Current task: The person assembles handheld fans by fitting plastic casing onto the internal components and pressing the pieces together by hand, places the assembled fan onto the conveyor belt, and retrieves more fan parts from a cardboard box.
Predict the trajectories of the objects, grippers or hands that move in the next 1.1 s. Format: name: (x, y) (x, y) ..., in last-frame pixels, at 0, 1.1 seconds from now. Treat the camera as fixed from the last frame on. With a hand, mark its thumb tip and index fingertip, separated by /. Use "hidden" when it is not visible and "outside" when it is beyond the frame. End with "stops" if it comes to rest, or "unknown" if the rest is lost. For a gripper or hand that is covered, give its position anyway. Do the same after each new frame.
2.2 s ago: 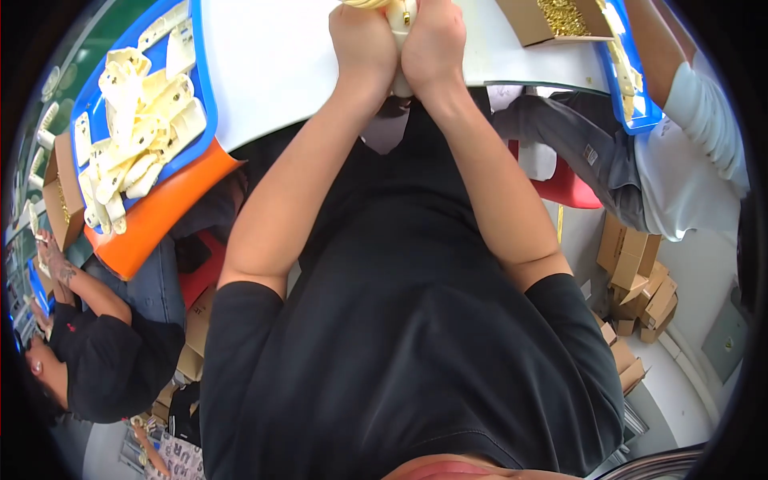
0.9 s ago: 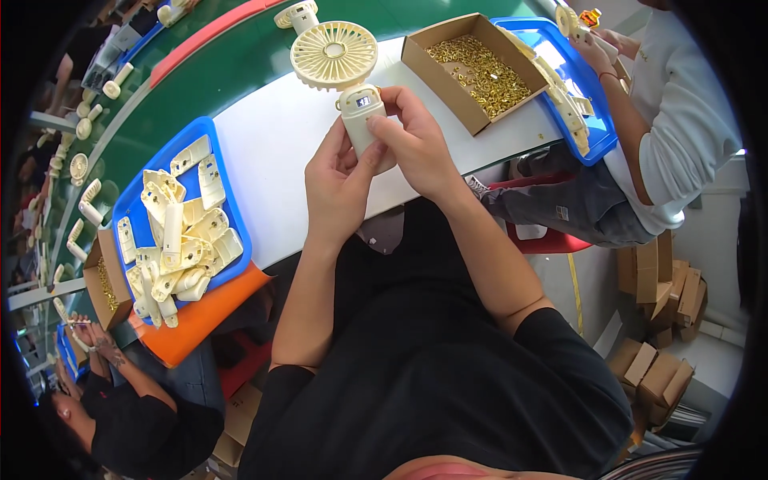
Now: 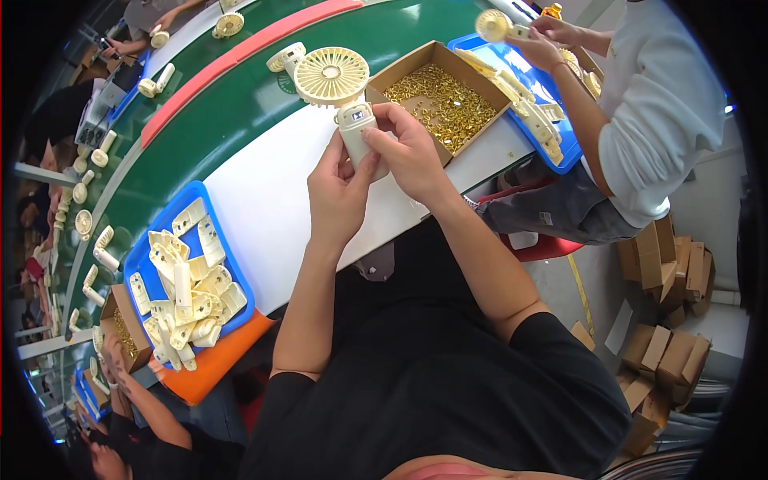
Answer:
cream handheld fan with closed casing: (350, 113) (310, 59)
left hand: (375, 152)/(359, 119) (346, 98)/(316, 66)
right hand: (367, 132)/(362, 118) (331, 101)/(342, 75)

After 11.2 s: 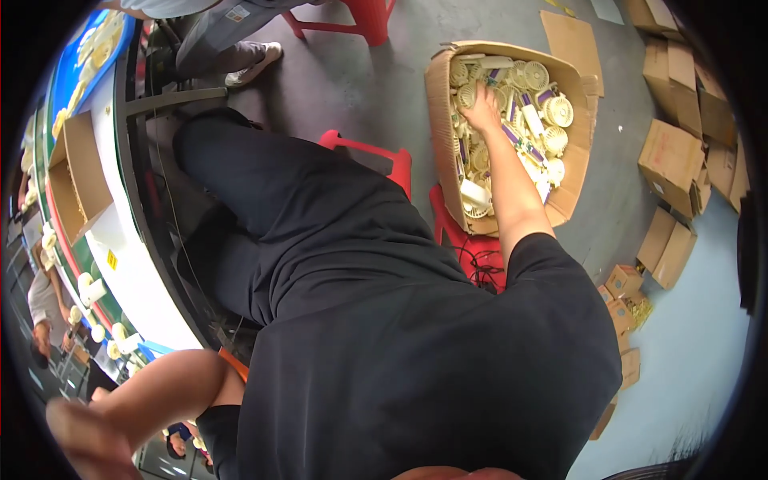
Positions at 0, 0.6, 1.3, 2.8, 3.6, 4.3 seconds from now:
cream handheld fan with exposed purple battery: (473, 96) (511, 79) (120, 294) (98, 295) (99, 298) (101, 292)
left hand: outside/(117, 461) (228, 182)/(238, 173) (141, 304)/(135, 296) (112, 292)/(112, 274) (105, 305)/(107, 287) (108, 298)/(109, 282)
right hand: (461, 105)/(478, 86) (554, 65)/(493, 51) (97, 294)/(97, 284) (69, 311)/(69, 298) (80, 303)/(74, 292) (84, 303)/(80, 290)

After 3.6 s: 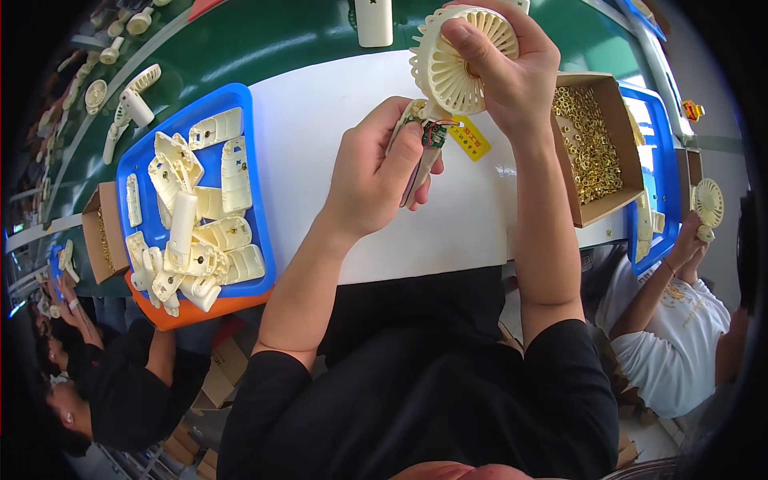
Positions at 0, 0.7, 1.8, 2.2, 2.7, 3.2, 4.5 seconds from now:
cream handheld fan with exposed purple battery: (434, 106) (434, 107) (421, 119) (380, 92) (388, 95) (364, 99) (405, 105)
left hand: (417, 121)/(439, 130) (417, 122)/(437, 128) (396, 112)/(434, 134) (346, 75)/(414, 105) (371, 100)/(416, 117) (320, 98)/(401, 102) (400, 132)/(420, 121)
right hand: (448, 33)/(455, 11) (425, 34)/(438, 21) (407, 30)/(416, 33) (526, 69)/(503, 54) (416, 136)/(403, 119) (418, 144)/(403, 150) (421, 142)/(421, 154)

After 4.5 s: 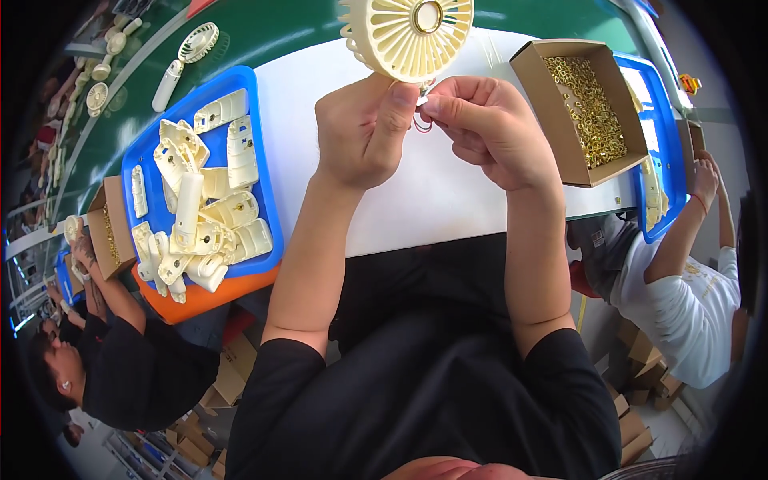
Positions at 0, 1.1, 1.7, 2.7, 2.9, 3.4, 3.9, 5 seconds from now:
cream handheld fan with exposed purple battery: (408, 66) (413, 73) (410, 75) (433, 81) (431, 89) (438, 93) (432, 90) (403, 138)
left hand: (405, 85)/(424, 83) (395, 76)/(428, 87) (373, 68)/(426, 91) (389, 64)/(451, 107) (399, 82)/(453, 114) (410, 91)/(453, 127) (404, 89)/(446, 123) (421, 178)/(435, 149)
right hand: (426, 100)/(427, 114) (434, 99)/(425, 114) (435, 93)/(440, 98) (492, 3)/(478, 1) (419, 39)/(432, 2) (415, 64)/(440, 17) (438, 50)/(450, 15) (442, 169)/(446, 173)

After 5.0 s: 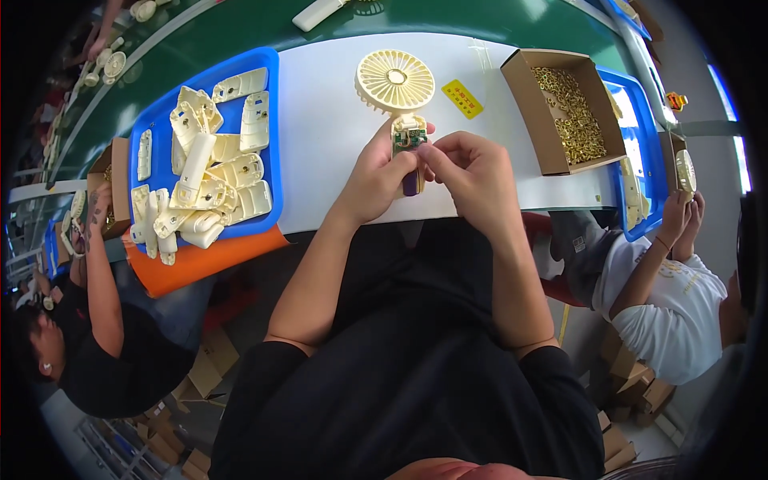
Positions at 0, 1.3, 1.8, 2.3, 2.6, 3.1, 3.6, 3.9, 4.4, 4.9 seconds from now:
cream handheld fan with exposed purple battery: (404, 118) (382, 103) (383, 112) (390, 115) (396, 118) (411, 121) (418, 127) (407, 122) (410, 121) (435, 125)
left hand: (417, 153)/(432, 132) (397, 137)/(397, 117) (404, 141)/(405, 123) (408, 150)/(408, 129) (416, 152)/(416, 134) (431, 154)/(425, 138) (434, 159)/(426, 142) (427, 153)/(421, 137) (426, 152)/(424, 140) (440, 158)/(436, 155)
right hand: (438, 145)/(440, 152) (406, 187)/(394, 164) (476, 181)/(476, 161) (564, 101)/(562, 94) (560, 106)/(560, 101) (451, 130)/(445, 127) (440, 135)/(438, 137) (432, 133)/(432, 137) (560, 93)/(557, 86) (566, 73)/(565, 69)

